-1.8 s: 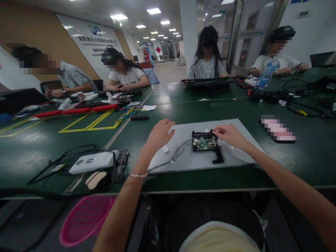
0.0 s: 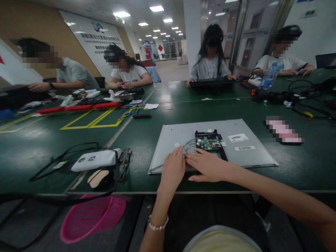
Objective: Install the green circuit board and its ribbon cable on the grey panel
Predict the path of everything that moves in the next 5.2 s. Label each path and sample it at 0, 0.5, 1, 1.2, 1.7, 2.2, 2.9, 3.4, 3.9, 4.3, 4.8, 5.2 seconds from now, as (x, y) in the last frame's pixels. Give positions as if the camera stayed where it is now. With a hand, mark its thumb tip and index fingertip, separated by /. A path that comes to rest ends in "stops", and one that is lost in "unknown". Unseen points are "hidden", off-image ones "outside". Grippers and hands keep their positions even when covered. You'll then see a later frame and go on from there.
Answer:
long white tape strip: (184, 150) (183, 152) (183, 152) (183, 152) (182, 152) (182, 152) (183, 151) (182, 148) (174, 146) (170, 144) stops
left hand: (182, 157)/(185, 149) (182, 155)/(182, 147) (183, 156)/(183, 149) (182, 157)/(183, 150) (182, 158)/(183, 150) (182, 158)/(182, 150) (185, 161)/(188, 153) (183, 161)/(187, 158) (171, 156)/(174, 152) (176, 156)/(173, 149) (186, 160)/(186, 150) (186, 160)/(187, 152)
right hand: (189, 181)/(184, 162) (185, 184)/(183, 162) (188, 182)/(184, 163) (188, 182)/(184, 164) (188, 183)/(184, 165) (188, 183)/(184, 165) (195, 177)/(188, 162) (199, 173)/(192, 160) (198, 174)/(191, 161) (204, 169)/(196, 159) (225, 143)/(221, 139) (227, 144)/(226, 144)

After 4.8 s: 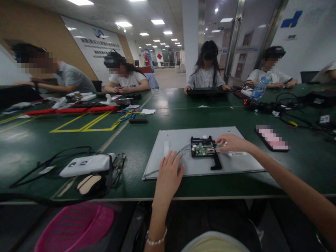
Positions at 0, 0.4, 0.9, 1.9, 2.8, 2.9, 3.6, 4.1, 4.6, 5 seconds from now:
small white tape piece: (217, 148) (218, 149) (230, 136) hidden hidden hidden hidden hidden hidden hidden
small white tape piece: (205, 137) (205, 137) (205, 137) (216, 128) hidden hidden hidden hidden hidden hidden
left hand: (182, 165)/(182, 156) (182, 166)/(183, 158) (182, 165)/(183, 157) (183, 165)/(183, 157) (201, 146)/(205, 138) (202, 137)/(204, 129) (201, 143)/(203, 139) stops
right hand: (220, 149)/(216, 145) (221, 150)/(220, 150) (227, 138)/(225, 136) (213, 129)/(211, 131) (219, 139)/(215, 137) (219, 139)/(215, 137) (219, 141)/(214, 138) (218, 140)/(214, 138) stops

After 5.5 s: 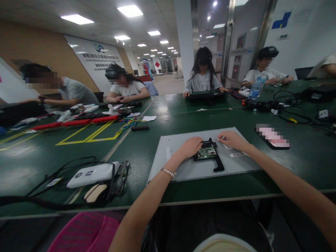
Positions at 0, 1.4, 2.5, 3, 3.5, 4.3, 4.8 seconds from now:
small white tape piece: hidden hidden (227, 145) (228, 144) (231, 141) (220, 146) (219, 151)
left hand: (203, 144)/(204, 142) (203, 144)/(204, 141) (203, 143)/(204, 141) (203, 143)/(204, 141) (209, 145)/(213, 143) (212, 151)/(215, 149) (216, 156)/(218, 151)
right hand: (219, 139)/(218, 140) (208, 141)/(204, 142) (230, 145)/(226, 143) (230, 145)/(227, 143) (231, 144)/(229, 144) (221, 146)/(219, 145) (220, 150)/(218, 150)

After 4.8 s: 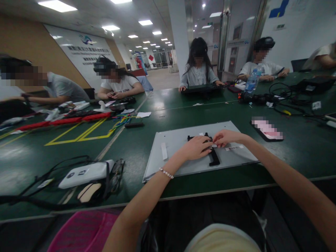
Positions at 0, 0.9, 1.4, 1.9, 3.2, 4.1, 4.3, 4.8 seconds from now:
long white tape strip: (164, 150) (164, 150) (164, 150) (164, 150) (164, 150) (165, 150) (165, 150) (170, 142)
left hand: (211, 151)/(213, 146) (211, 152)/(213, 148) (211, 152)/(214, 148) (211, 152)/(214, 148) (211, 150)/(214, 144) (163, 143)/(164, 143) (166, 141)/(163, 144) (167, 135)/(166, 138)
right hand: (215, 145)/(214, 145) (215, 146)/(213, 146) (215, 146)/(213, 146) (217, 148)/(213, 147) (213, 138)/(212, 139) (214, 133)/(213, 135) stops

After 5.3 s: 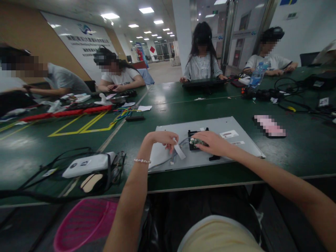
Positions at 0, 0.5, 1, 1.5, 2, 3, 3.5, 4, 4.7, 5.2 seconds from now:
long white tape strip: (179, 150) (178, 150) (180, 151) (181, 151) (179, 153) (177, 152) (178, 151) (177, 151) (168, 141) (168, 141)
left hand: (176, 146)/(176, 146) (176, 148)/(176, 146) (177, 147)/(178, 145) (178, 151)/(177, 147) (180, 152)/(176, 148) (174, 150)/(175, 148) (172, 149)/(172, 147) (173, 146)/(172, 144) (162, 136)/(165, 136) (193, 134)/(194, 127)
right hand: (198, 146)/(191, 139) (191, 176)/(180, 163) (190, 175)/(181, 163) (190, 173)/(182, 164) (187, 175)/(180, 163) (184, 170)/(179, 162) (185, 170)/(182, 165) (187, 166)/(183, 162) (220, 136)/(218, 135) (217, 140)/(216, 141)

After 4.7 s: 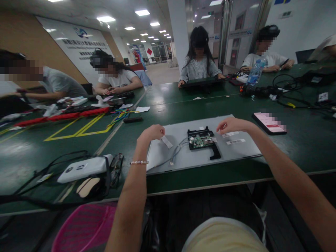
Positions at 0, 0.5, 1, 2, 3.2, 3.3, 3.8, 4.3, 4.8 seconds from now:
small white tape piece: (202, 128) (202, 128) (202, 128) hidden (221, 119) (222, 119) (223, 121) hidden hidden
left hand: (161, 136)/(163, 137) (192, 133)/(193, 126) (201, 150)/(200, 128) (201, 151)/(202, 132) (201, 150)/(202, 133) (201, 150)/(202, 133) (199, 145)/(199, 128) (170, 132)/(168, 131) (162, 134)/(165, 134)
right hand: (220, 134)/(217, 133) (217, 139)/(216, 139) (220, 135)/(220, 136) (205, 132)/(200, 129) (226, 119)/(222, 120) (227, 119)/(222, 119) (221, 123)/(219, 119) stops

